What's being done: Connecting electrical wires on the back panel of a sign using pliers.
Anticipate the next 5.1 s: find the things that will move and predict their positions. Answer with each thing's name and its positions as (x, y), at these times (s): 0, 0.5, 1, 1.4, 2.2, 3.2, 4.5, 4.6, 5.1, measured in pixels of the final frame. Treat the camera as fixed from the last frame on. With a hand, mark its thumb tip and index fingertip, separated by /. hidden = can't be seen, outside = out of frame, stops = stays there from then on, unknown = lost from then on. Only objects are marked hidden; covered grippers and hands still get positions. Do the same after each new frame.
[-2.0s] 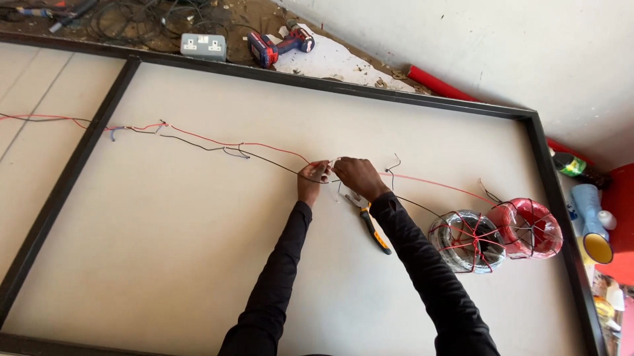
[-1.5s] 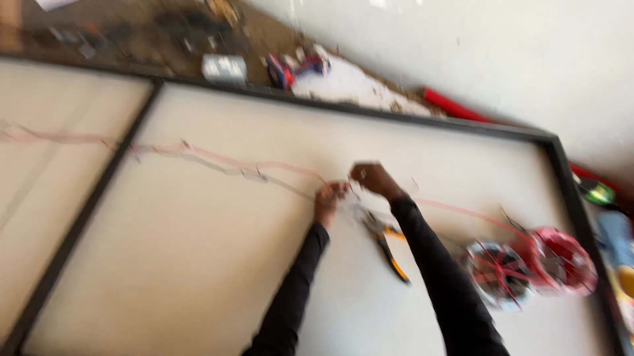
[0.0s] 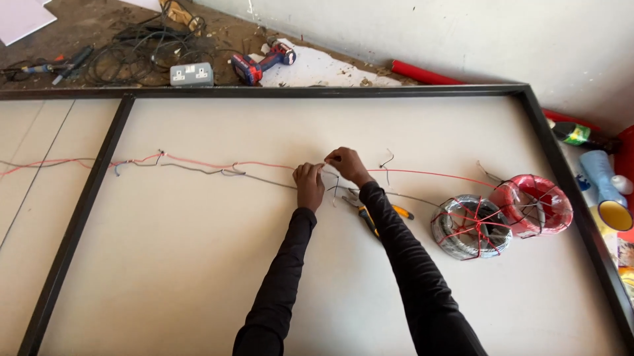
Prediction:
right hand: (325, 160)/(324, 158) (321, 161)/(320, 162) (331, 164)/(330, 169) (336, 168)/(337, 166) (337, 167)/(340, 172) (323, 172)/(326, 172) (330, 158)/(331, 157) (324, 164)/(324, 162) (326, 169)/(323, 162)

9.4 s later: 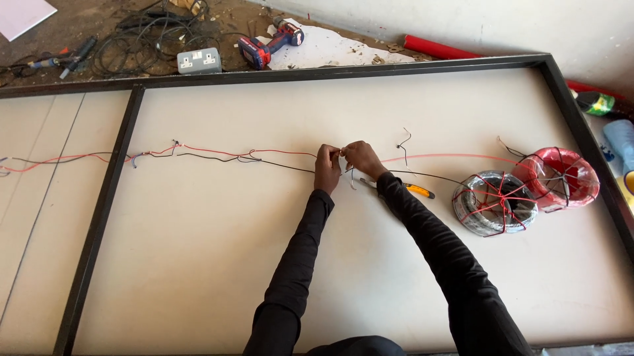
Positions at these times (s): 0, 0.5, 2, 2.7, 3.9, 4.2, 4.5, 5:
left hand: (337, 151)/(338, 150) (337, 176)/(338, 176) (334, 170)/(333, 167) (333, 164)/(335, 165) stops
right hand: (343, 148)/(343, 155) (347, 185)/(354, 182) (336, 163)/(339, 164) (334, 174)/(338, 170) (331, 173)/(334, 167) (337, 163)/(339, 166) (336, 161)/(338, 161) (337, 168)/(335, 164)

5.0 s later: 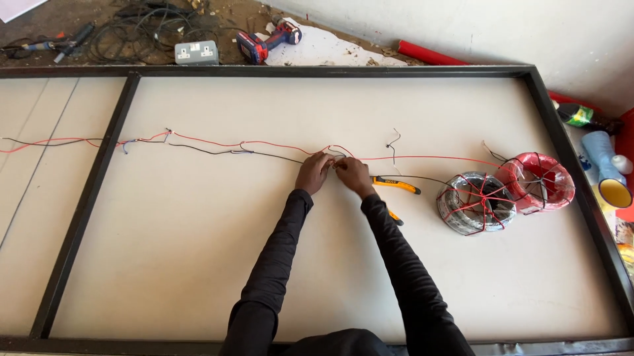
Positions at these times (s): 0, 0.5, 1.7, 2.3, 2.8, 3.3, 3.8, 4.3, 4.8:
orange and black pliers: (385, 188) (385, 188) (385, 188) (385, 188) (385, 188) (385, 188) (385, 188) (398, 192) (399, 183)
long red wire: (296, 147) (296, 147) (296, 147) (296, 147) (296, 147) (296, 147) (296, 147) (296, 147) (350, 132)
long black wire: (287, 158) (288, 155) (288, 153) (286, 156) (288, 158) (288, 154) (290, 152) (311, 161) (343, 141)
left hand: (331, 161)/(335, 158) (333, 158)/(333, 158) (334, 157)/(335, 157) (333, 159)/(331, 158) (332, 158)/(331, 157) (333, 157)/(335, 155) (335, 158)/(337, 156) (385, 171)/(386, 158) (404, 148)/(403, 144)
right hand: (337, 166)/(335, 162) (337, 157)/(337, 158) (341, 168)/(339, 156) (335, 156)/(337, 160) (337, 159)/(336, 160) (336, 167)/(336, 162) (340, 160)/(339, 163) (387, 214)/(403, 196) (398, 197)/(406, 190)

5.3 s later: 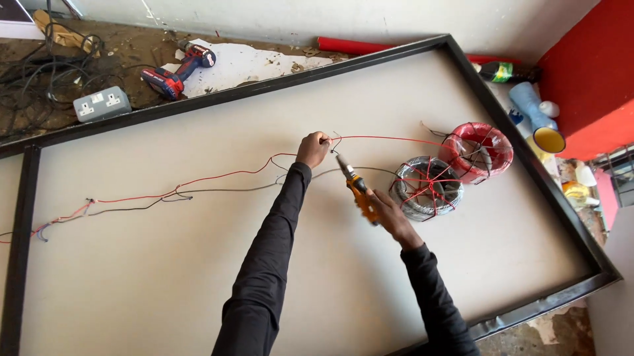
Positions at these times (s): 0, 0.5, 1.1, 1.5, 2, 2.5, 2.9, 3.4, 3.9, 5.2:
orange and black pliers: (359, 189) (349, 159) (350, 162) (361, 187) (350, 185) (349, 171) (360, 150) (358, 152) (384, 179) (345, 190)
long red wire: (262, 168) (264, 165) (264, 171) (262, 165) (265, 167) (266, 169) (271, 169) (269, 170) (264, 183) (262, 175)
left hand: (332, 141)/(332, 139) (332, 135)/(329, 139) (303, 149)/(317, 135) (303, 145)/(318, 137) (307, 145)/(319, 134) (310, 147)/(318, 133) (319, 154)/(324, 137) (320, 158)/(323, 143) (339, 165)/(335, 167) (300, 175)/(306, 163)
right hand: (367, 189)/(364, 200) (339, 153)/(345, 156) (345, 159)/(349, 161) (355, 180)/(355, 187) (343, 182)/(344, 184) (340, 167)/(348, 172) (358, 154)/(366, 147) (358, 145)/(365, 148) (382, 182)/(390, 182) (343, 182)/(352, 184)

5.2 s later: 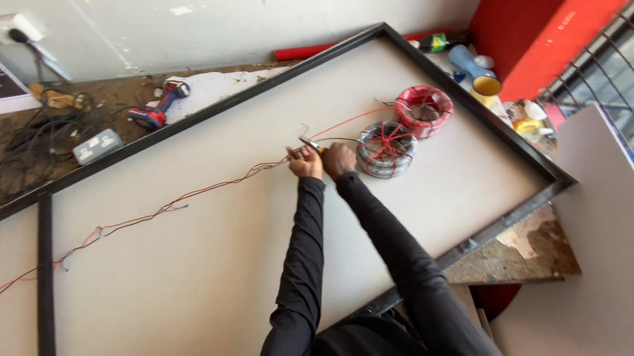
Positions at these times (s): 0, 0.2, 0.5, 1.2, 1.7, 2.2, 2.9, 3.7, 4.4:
orange and black pliers: (320, 150) (315, 153) (317, 151) (355, 185) (357, 170) stops
red wire coil: (424, 110) (424, 110) (424, 110) (424, 110) (424, 110) (424, 110) (424, 110) (441, 108) (435, 96)
black wire coil in plastic wrap: (386, 148) (386, 148) (386, 148) (386, 148) (386, 126) (436, 133) (467, 126) stops
long red wire: (252, 168) (254, 173) (253, 169) (244, 170) (244, 170) (244, 170) (244, 170) (280, 155) (262, 149)
long black wire: (261, 170) (264, 173) (262, 170) (257, 174) (289, 158) (257, 146) (295, 123) (288, 124) (265, 145)
left hand: (286, 161)/(288, 148) (283, 163)/(283, 147) (287, 160)/(287, 145) (289, 150)/(294, 152) (324, 142)/(325, 141) (215, 125)/(215, 123) (383, 100)/(395, 98) (389, 109)/(399, 110) (312, 144)/(320, 151)
right hand: (324, 155)/(333, 157) (318, 154)/(326, 160) (313, 155)/(325, 159) (339, 176)/(350, 179) (368, 166)/(386, 148) (433, 179)/(441, 153) (417, 148)/(430, 100) (467, 134)/(467, 108) (323, 109)/(332, 78)

